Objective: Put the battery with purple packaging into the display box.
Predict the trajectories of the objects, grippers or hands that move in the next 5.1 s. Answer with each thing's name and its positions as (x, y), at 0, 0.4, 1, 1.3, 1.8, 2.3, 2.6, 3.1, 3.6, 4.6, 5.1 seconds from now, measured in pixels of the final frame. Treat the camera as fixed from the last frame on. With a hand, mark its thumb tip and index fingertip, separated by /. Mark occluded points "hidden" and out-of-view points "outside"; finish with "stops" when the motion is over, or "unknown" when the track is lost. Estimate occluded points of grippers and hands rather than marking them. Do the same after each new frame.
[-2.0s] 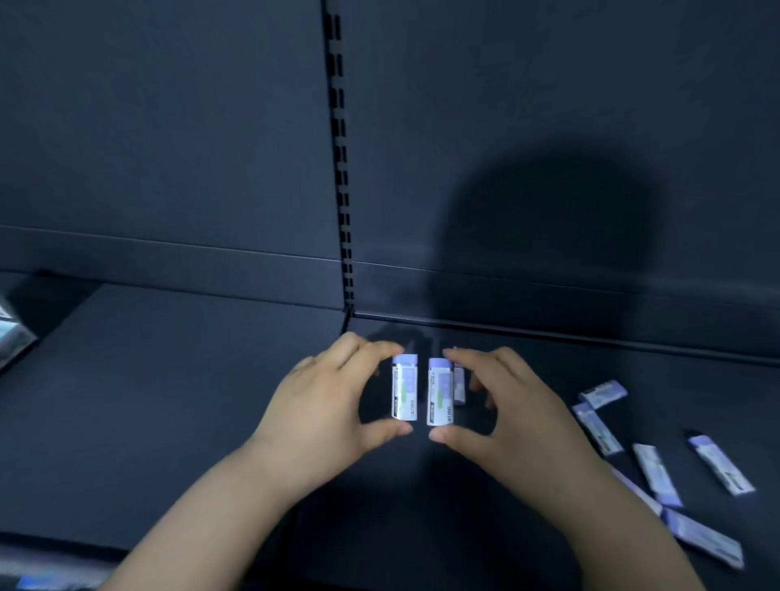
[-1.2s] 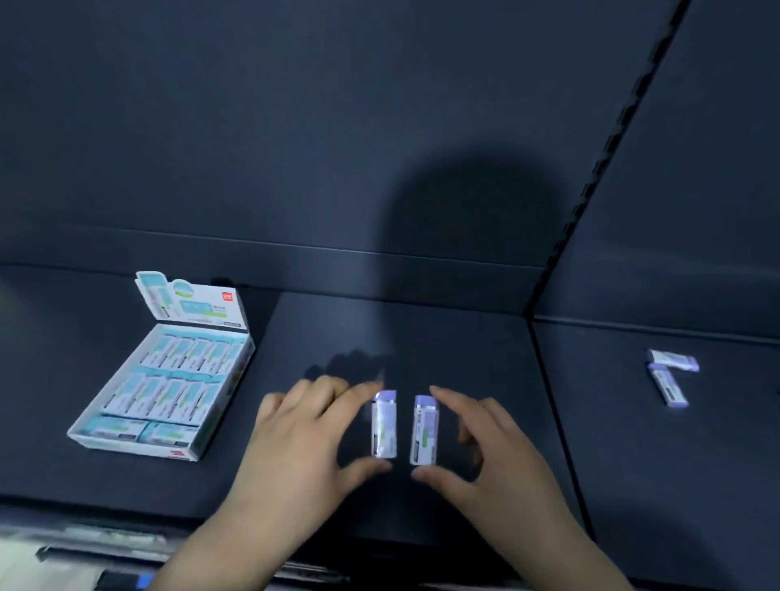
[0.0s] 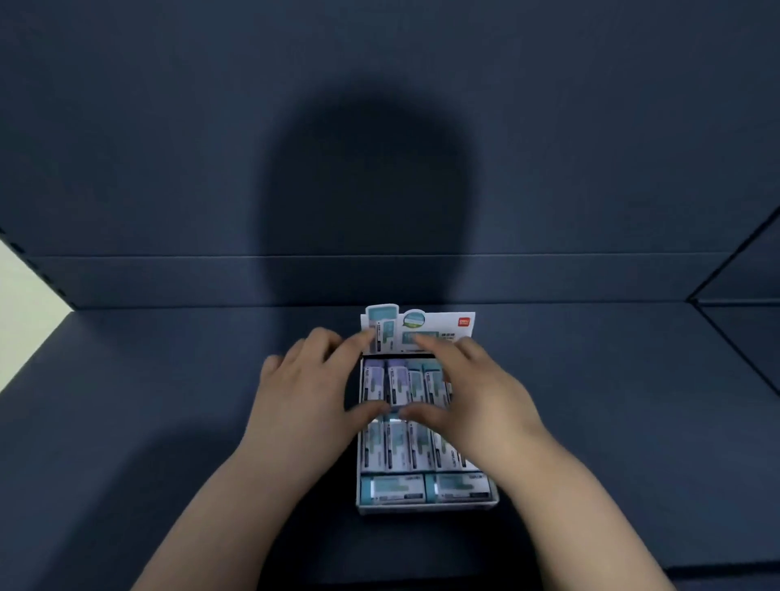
small purple and white pack: outside outside outside outside outside outside outside outside outside (713, 412) (628, 471)
small purple and white pack: outside outside outside outside outside outside outside outside outside outside (731, 477)
left hand: (385, 412)/(366, 331) (406, 417)/(395, 350) (666, 443)/(646, 376) outside/(769, 411) outside/(775, 431) outside outside outside outside outside/(757, 368) (730, 557)/(663, 451)
right hand: (393, 402)/(409, 321) (446, 431)/(463, 360) (745, 444)/(732, 365) outside outside outside outside outside outside outside (779, 540)/(762, 438)

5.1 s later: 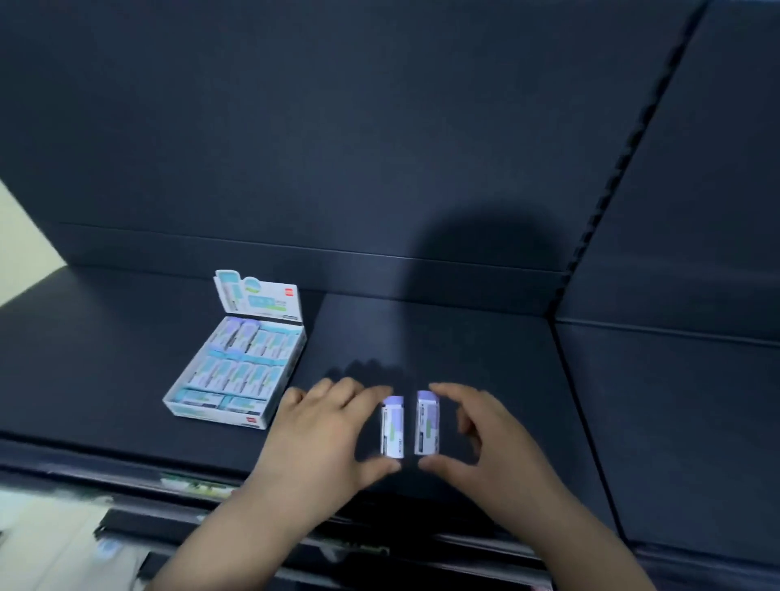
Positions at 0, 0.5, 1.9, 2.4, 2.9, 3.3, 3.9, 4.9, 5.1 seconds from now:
small purple and white pack: (392, 426) (230, 366) (264, 340) stops
small purple and white pack: (427, 423) (273, 373) (281, 345) stops
left hand: (395, 476)/(381, 396) (217, 408)/(208, 347) (431, 375)/(439, 330) (613, 426)/(593, 377) (610, 419)/(604, 378) (719, 426)/(705, 379) outside outside outside
right hand: (416, 460)/(424, 383) (249, 402)/(269, 337) (465, 405)/(491, 354) (614, 429)/(626, 371) (642, 417)/(659, 373) (742, 421)/(749, 379) outside outside outside

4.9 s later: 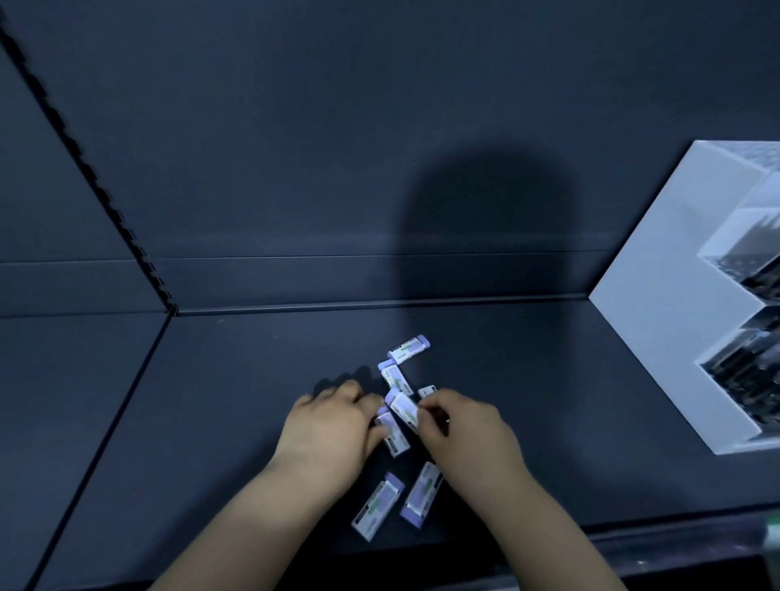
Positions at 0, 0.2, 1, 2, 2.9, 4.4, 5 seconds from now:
small purple and white pack: (391, 433) (386, 432) (379, 430) outside outside outside outside
small purple and white pack: (403, 409) (399, 414) (406, 419) outside outside outside outside
left hand: (394, 409)/(388, 380) (386, 409)/(378, 372) (391, 449)/(376, 383) outside outside outside outside
right hand: (417, 405)/(414, 402) (404, 406)/(405, 399) (403, 447)/(389, 386) outside outside outside outside

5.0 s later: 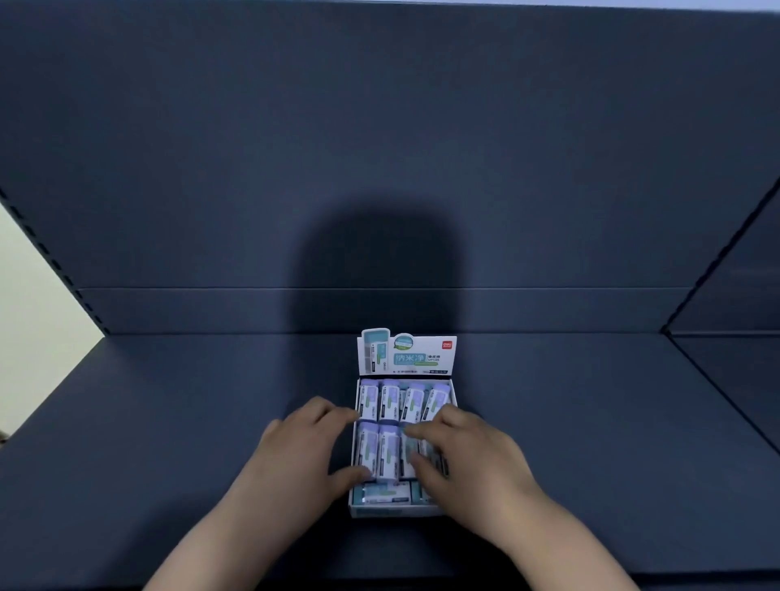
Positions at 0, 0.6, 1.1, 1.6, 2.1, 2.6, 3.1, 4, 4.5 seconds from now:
small purple and white pack: (388, 452) (391, 470) stops
left hand: (379, 459)/(370, 393) (403, 438)/(406, 415) (742, 467)/(721, 437) outside outside outside outside outside outside
right hand: (405, 443)/(393, 413) (512, 435)/(486, 414) outside/(757, 426) outside outside outside outside outside outside

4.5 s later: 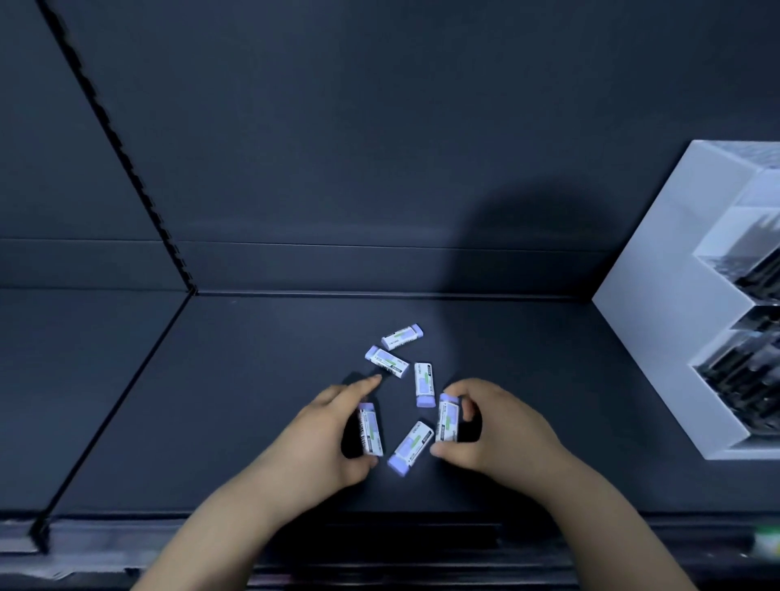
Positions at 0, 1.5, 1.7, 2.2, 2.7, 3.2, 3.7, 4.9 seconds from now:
small purple and white pack: (370, 429) (319, 393) (265, 363) (108, 368) outside outside outside outside
small purple and white pack: (447, 419) (360, 391) (298, 371) (135, 373) (13, 370) outside outside outside
left hand: (380, 454)/(385, 366) (318, 430)/(326, 370) (259, 404)/(273, 340) (81, 407)/(120, 334) outside outside outside outside
right hand: (428, 447)/(440, 402) (339, 425)/(350, 371) (274, 409)/(290, 352) (84, 405)/(127, 345) outside outside outside outside

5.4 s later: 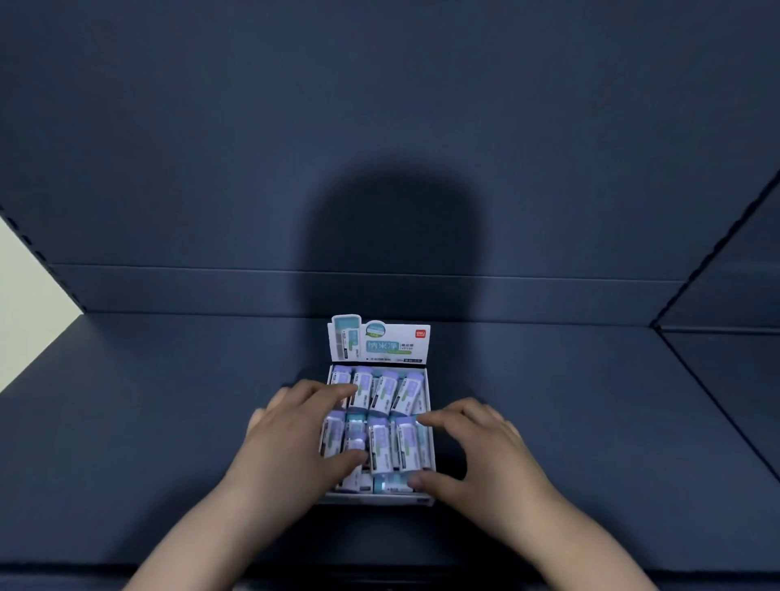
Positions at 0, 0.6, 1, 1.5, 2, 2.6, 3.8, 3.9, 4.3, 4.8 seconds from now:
left hand: (371, 443)/(362, 370) (317, 420)/(312, 372) (418, 405)/(412, 372) (774, 443)/(748, 402) outside outside outside outside outside outside
right hand: (401, 475)/(408, 406) (404, 437)/(413, 403) (505, 435)/(507, 400) outside outside outside outside outside outside outside

